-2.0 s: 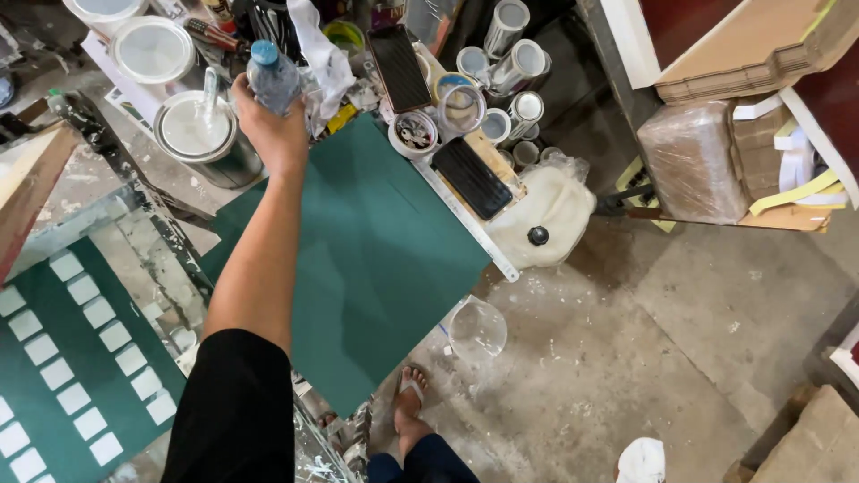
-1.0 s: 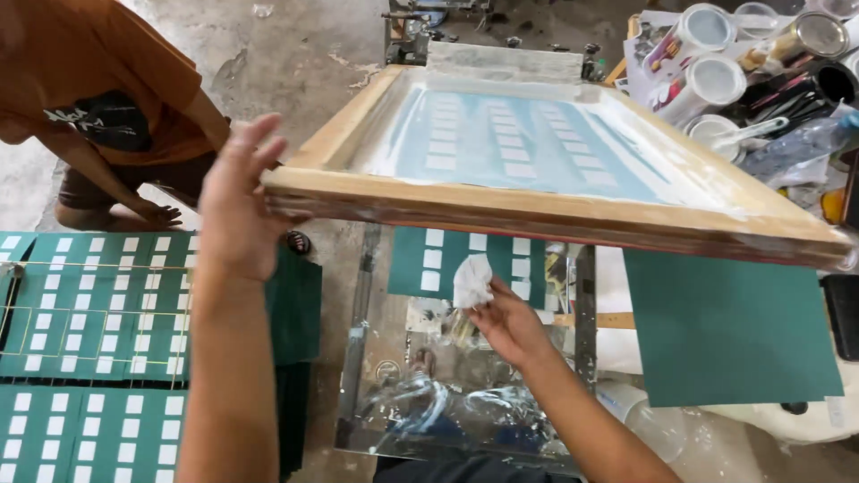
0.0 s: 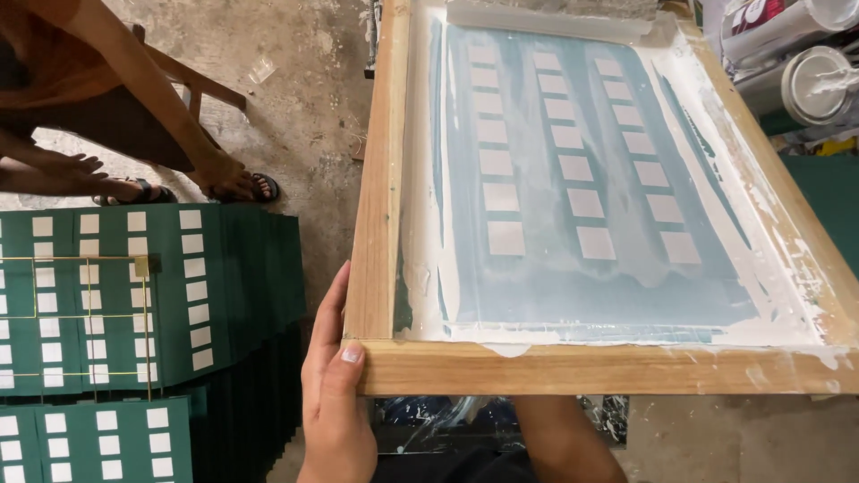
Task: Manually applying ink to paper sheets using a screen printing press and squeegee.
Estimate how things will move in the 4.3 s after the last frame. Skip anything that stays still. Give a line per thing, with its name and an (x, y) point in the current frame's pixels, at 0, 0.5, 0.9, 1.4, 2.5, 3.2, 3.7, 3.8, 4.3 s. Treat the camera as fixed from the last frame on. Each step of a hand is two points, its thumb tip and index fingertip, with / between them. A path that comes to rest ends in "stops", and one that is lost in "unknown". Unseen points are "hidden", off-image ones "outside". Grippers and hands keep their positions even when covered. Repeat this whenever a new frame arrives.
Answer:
wooden screen printing frame: (577, 181) (610, 196) (590, 171) (554, 159) hidden (541, 150) (578, 186) (585, 198) (585, 191)
left hand: (359, 337)/(347, 269) (379, 358)/(360, 292) (353, 336)/(342, 261) (333, 322)/(328, 251) unknown

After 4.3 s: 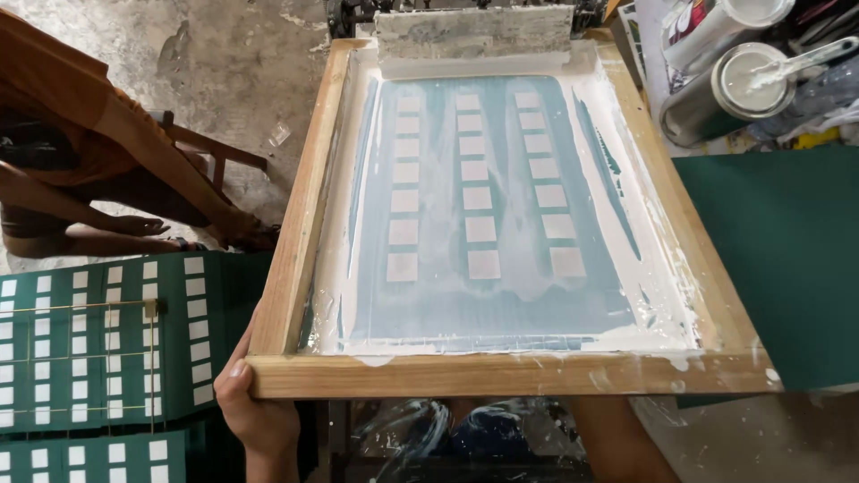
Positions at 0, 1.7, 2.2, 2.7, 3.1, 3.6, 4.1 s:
crumpled white tissue: hidden outside outside (834, 102) stops
wooden screen printing frame: (479, 204) (479, 186) (472, 193) (466, 200) (461, 206) (460, 189) (458, 187)
ink-stained squeegee: (474, 38) (474, 38) (474, 38) (474, 38) (474, 38) (461, 61) (469, 63)
left hand: (241, 363)/(261, 310) (393, 368)/(399, 327) unknown
right hand: (553, 298)/(533, 283) outside outside outside (572, 122)/(568, 82) (441, 82)/(442, 48) (457, 72)/(453, 57)

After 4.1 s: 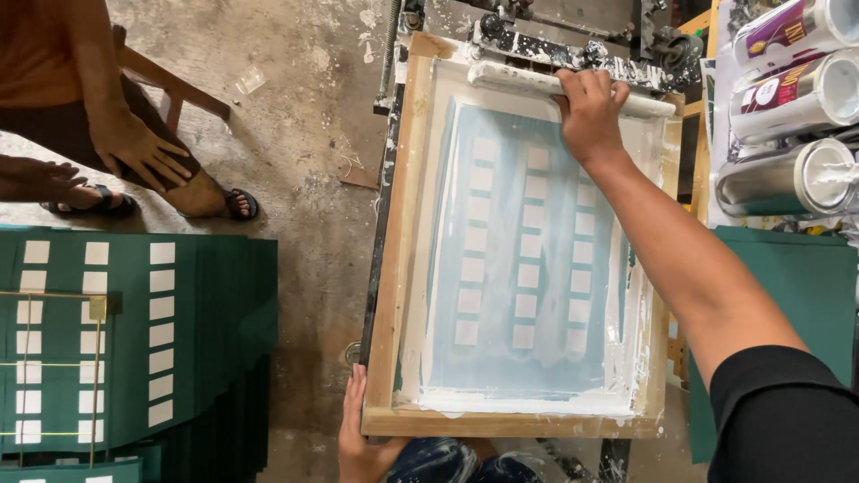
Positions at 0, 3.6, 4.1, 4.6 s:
ink-stained squeegee: (570, 90) (552, 82) stops
open can of white ink with spatula: (788, 178) (788, 178) (796, 182) (827, 175)
right hand: (555, 96)/(559, 80) (772, 181)/outside (786, 169)/outside (807, 187)/outside

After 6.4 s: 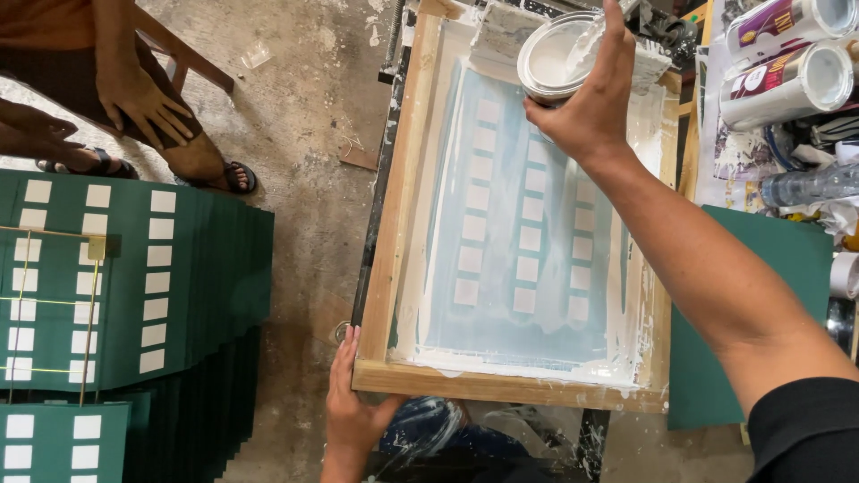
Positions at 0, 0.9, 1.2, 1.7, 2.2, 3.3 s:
open can of white ink with spatula: (566, 64) (543, 53) (544, 52) (562, 56) (622, 67) (686, 88)
right hand: (533, 101)/(609, 11) (522, 90)/outside (523, 90)/(577, 5) (543, 94)/outside (594, 101)/(670, 5) (645, 115)/(754, 28)

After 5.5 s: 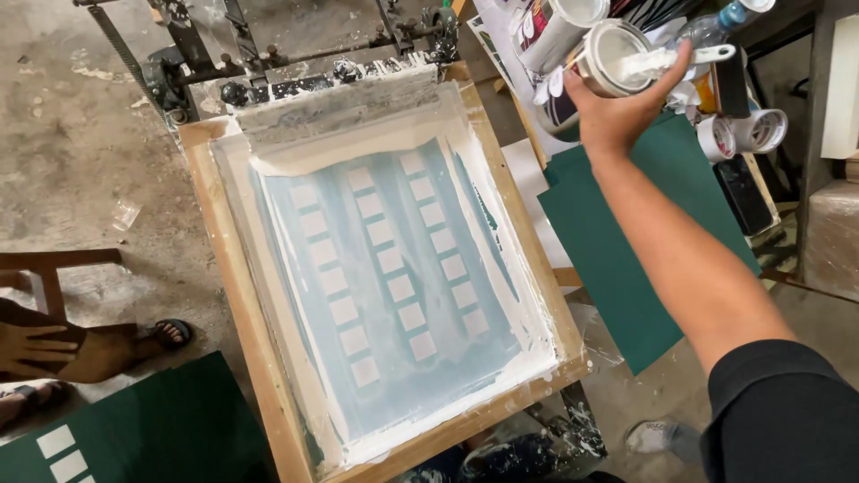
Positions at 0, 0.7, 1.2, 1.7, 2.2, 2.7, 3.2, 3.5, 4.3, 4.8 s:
ink-stained squeegee: (342, 113) (342, 113) (342, 113) (380, 118) (378, 113) (439, 323) (445, 325) (392, 156) (402, 229) (449, 342)
open can of white ink with spatula: (601, 70) (603, 86) (563, 97) stops
right hand: (568, 87)/(676, 50) (573, 97)/(671, 73) (445, 133)/(464, 100) (353, 140)/(347, 121) (355, 131)/(347, 118) (422, 350)/(405, 338) (431, 357)/(416, 347) (373, 182)/(360, 168) (382, 251)/(369, 236) (431, 384)/(416, 369)

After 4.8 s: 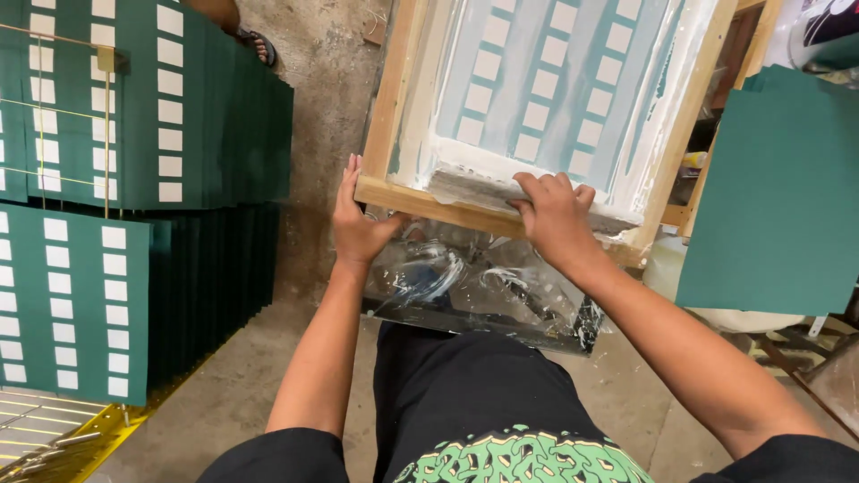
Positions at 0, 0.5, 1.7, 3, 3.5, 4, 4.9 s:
ink-stained squeegee: (537, 196) outside (545, 163) outside outside outside (522, 173)
left hand: (412, 209)/(362, 165) (412, 209)/(369, 162) (405, 207)/(360, 165) (403, 209)/(356, 168) (405, 205)/(349, 162) (407, 210)/(355, 165) (399, 198)/(344, 162)
right hand: (517, 205)/(517, 182) (571, 5)/outside (530, 175)/(530, 149) outside outside outside (501, 192)/(504, 165)

